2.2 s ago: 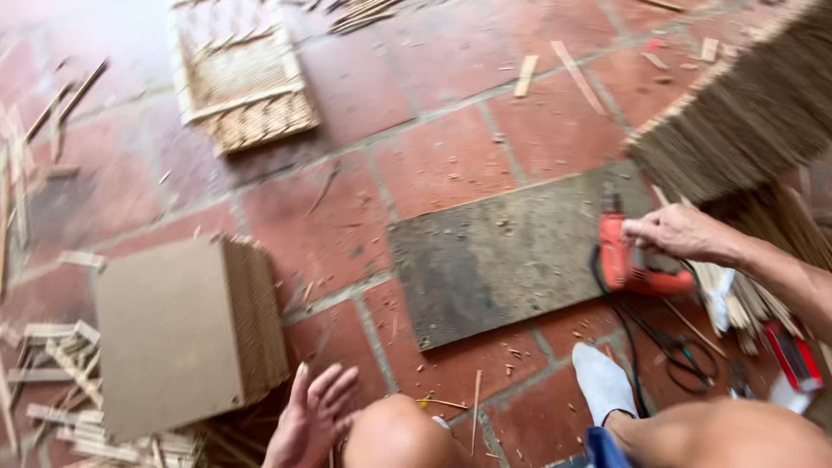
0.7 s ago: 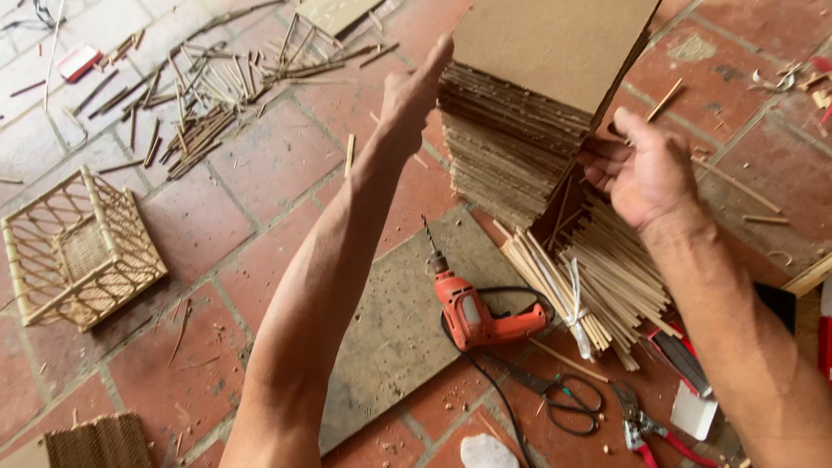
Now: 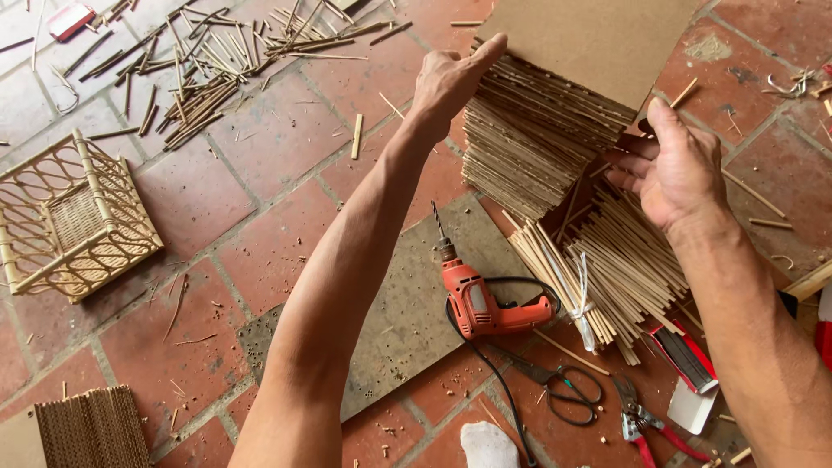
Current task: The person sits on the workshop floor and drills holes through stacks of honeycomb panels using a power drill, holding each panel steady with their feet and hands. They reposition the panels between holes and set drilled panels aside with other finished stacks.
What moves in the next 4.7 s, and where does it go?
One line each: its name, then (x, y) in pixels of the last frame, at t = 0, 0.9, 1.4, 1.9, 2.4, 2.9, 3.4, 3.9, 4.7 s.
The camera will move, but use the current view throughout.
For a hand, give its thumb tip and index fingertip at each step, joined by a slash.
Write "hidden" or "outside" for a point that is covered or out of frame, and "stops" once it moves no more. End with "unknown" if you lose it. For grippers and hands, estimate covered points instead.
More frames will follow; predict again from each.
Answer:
stack of brown honeycomb panels: (578, 62) (600, 70) (566, 76) (529, 82) (497, 106) (357, 306) (371, 318) (384, 309) (368, 308)
left hand: (498, 43)/(464, 76) (507, 23)/(505, 54) (442, 103)/(425, 112) (466, 105)/(470, 126) (408, 184)/(415, 177) (283, 368)/(291, 343) (296, 393)/(245, 354) (309, 391)/(265, 348) (305, 383)/(259, 343)
right hand: (657, 101)/(634, 122) (718, 49)/(673, 74) (599, 143)/(601, 156) (504, 182)/(555, 161) (493, 258)/(484, 234) (427, 294)/(423, 242) (408, 328)/(399, 305) (411, 318)/(402, 303) (380, 356)/(345, 288)

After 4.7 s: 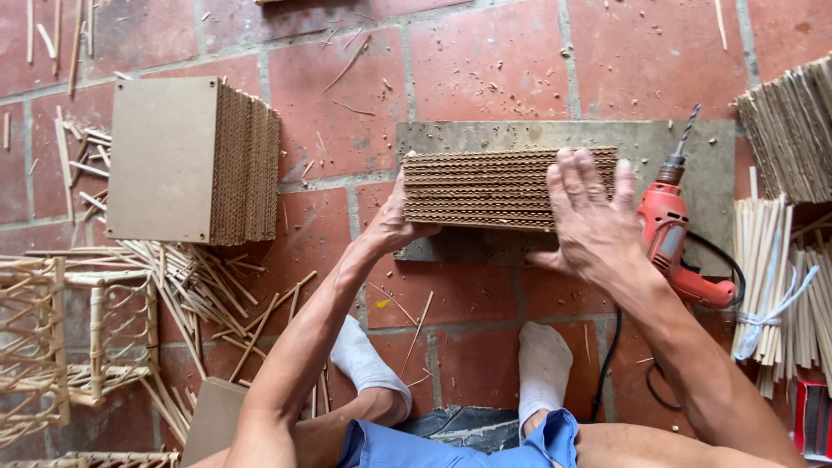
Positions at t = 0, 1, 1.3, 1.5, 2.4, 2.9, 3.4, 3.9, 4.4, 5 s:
left hand: (438, 226)/(417, 162) (438, 226)/(403, 154) (442, 230)/(405, 152) (440, 225)/(403, 149) (438, 239)/(404, 151) (409, 170)/(410, 152) (412, 161)/(409, 143) (392, 163)/(412, 146) (408, 264)/(396, 171) (439, 231)/(403, 153)
right hand: (540, 252)/(566, 163) (556, 234)/(556, 202) (561, 234)/(557, 202) (567, 229)/(586, 184) (581, 205)/(591, 187) (602, 167)/(600, 150) (599, 168)/(598, 130) (617, 158)/(596, 137) (627, 148)/(604, 141) (623, 148)/(601, 139)

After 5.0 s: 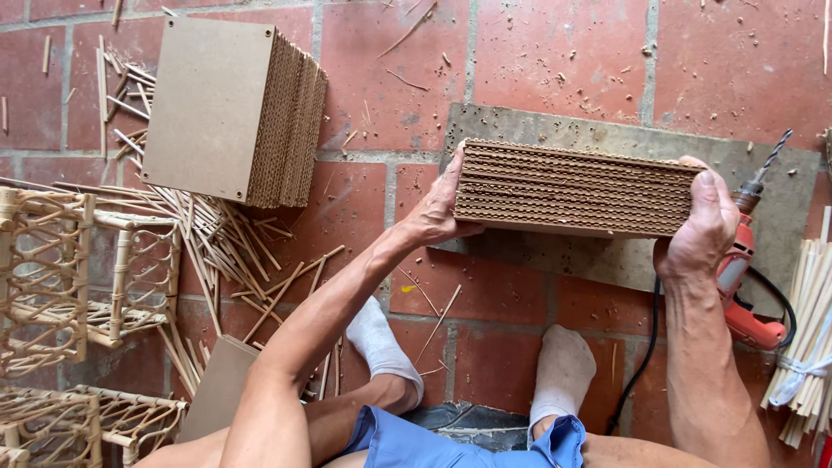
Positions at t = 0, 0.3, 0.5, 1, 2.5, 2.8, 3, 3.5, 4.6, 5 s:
stack of brown honeycomb panels: (576, 190) (574, 200) (569, 199) (577, 200) (581, 204) (586, 201) (595, 201) (576, 199) (570, 206) (571, 208)
left hand: (481, 229)/(457, 140) (479, 227)/(457, 148) (478, 227)/(462, 152) (473, 223)/(471, 156) (481, 227)/(469, 146) (481, 226)/(469, 145) (482, 220)/(473, 145) (488, 223)/(479, 142) (480, 222)/(478, 167) (481, 224)/(476, 170)
right hand: (711, 172)/(683, 157) (642, 263)/(691, 182) (622, 258)/(628, 218) (621, 252)/(625, 220) (628, 265)/(630, 232) (704, 187)/(735, 135) (494, 89)/(486, 48) (604, 175)/(636, 92) (623, 270)/(650, 211) (630, 250)/(638, 219)

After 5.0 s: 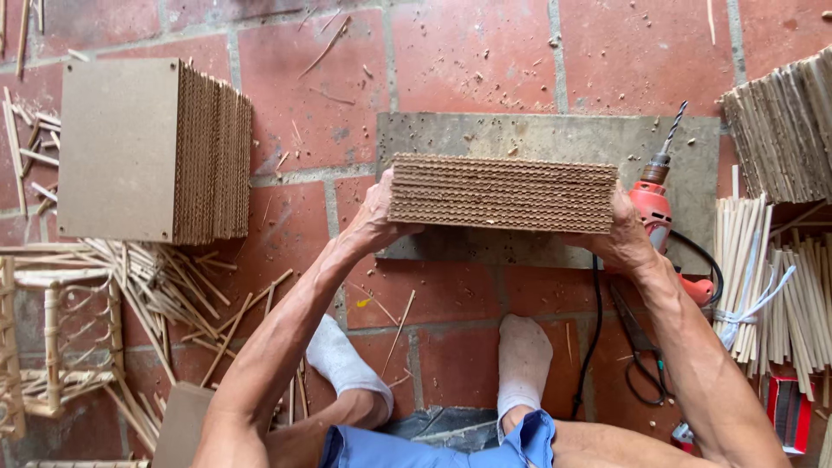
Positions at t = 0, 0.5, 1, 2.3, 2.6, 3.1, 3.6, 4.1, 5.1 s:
stack of brown honeycomb panels: (502, 195) (509, 196) (464, 195) (454, 200) (455, 199) (453, 197) (453, 199) (454, 213) (433, 231)
red power drill: (653, 221) (653, 221) (653, 221) (653, 221) (653, 221) (653, 221) (653, 221) (653, 221) (616, 266)
left hand: (423, 223)/(408, 172) (424, 222)/(414, 165) (392, 201)/(394, 191) (394, 199)/(389, 200) (395, 198)/(390, 201) (394, 195)/(389, 198) (397, 201)/(348, 152) (411, 238)/(432, 214) (356, 249)/(395, 227)
right hand: (562, 227)/(562, 196) (565, 230)/(561, 204) (539, 205)/(535, 195) (520, 199)/(521, 198) (520, 199)/(520, 198) (517, 197)/(520, 199) (517, 199)/(523, 193) (519, 227)/(531, 203) (591, 327)/(626, 271)

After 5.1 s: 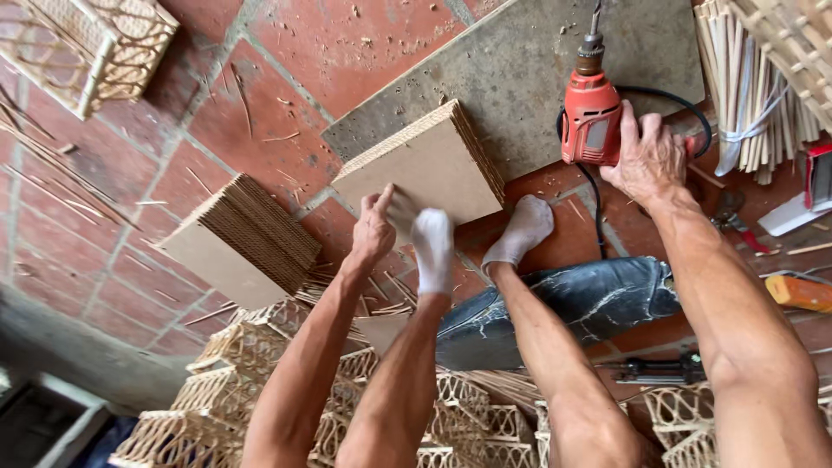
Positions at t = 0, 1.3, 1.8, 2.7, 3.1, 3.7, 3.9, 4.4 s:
stack of brown honeycomb panels: (419, 172) (436, 218) stops
red power drill: (594, 120) (450, 323) (448, 311) (447, 310) (446, 309) (453, 310) stops
left hand: (375, 223)/(391, 181) (466, 273)/(462, 276) (468, 265)/(463, 273) (468, 262)/(461, 274) (468, 265)/(461, 274) (475, 272)/(463, 273) (470, 273)/(457, 273) (469, 276)/(457, 276)
right hand: (603, 165)/(625, 92) (406, 332)/(440, 325) (400, 319)/(432, 314) (400, 316)/(434, 312) (396, 317)/(430, 311) (407, 320)/(434, 314) stops

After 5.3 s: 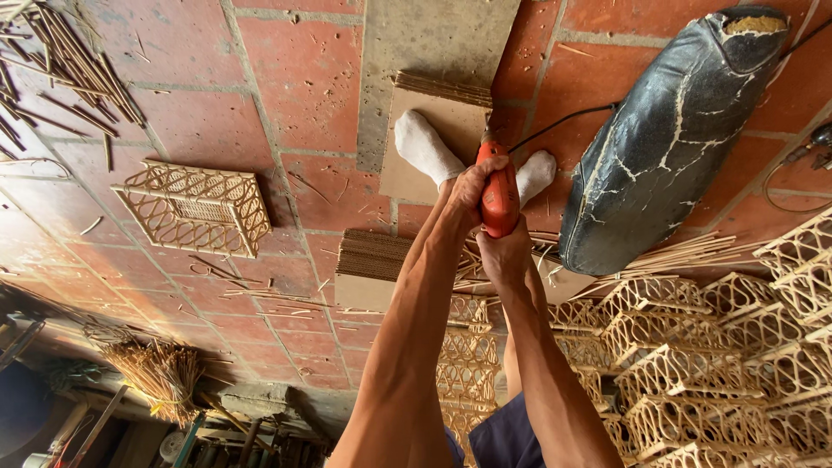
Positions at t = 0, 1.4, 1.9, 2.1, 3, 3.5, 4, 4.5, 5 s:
red power drill: (498, 190) (499, 183) (498, 180) (499, 179) (498, 176) (496, 175) (492, 170) stops
left hand: (501, 160)/(506, 167) (501, 153)/(508, 161) (500, 149)/(507, 158) (500, 148)/(508, 157) (498, 146)/(507, 156) (496, 143)/(506, 153) (491, 138)/(504, 144) (490, 138)/(503, 142) (490, 134)/(504, 135)
right hand: (480, 229)/(503, 216) (485, 223)/(508, 207) (485, 219)/(509, 203) (485, 219)/(508, 203) (485, 217)/(507, 200) (486, 215)/(508, 198) (484, 211)/(505, 195) (486, 208)/(506, 191) (495, 203)/(514, 186)

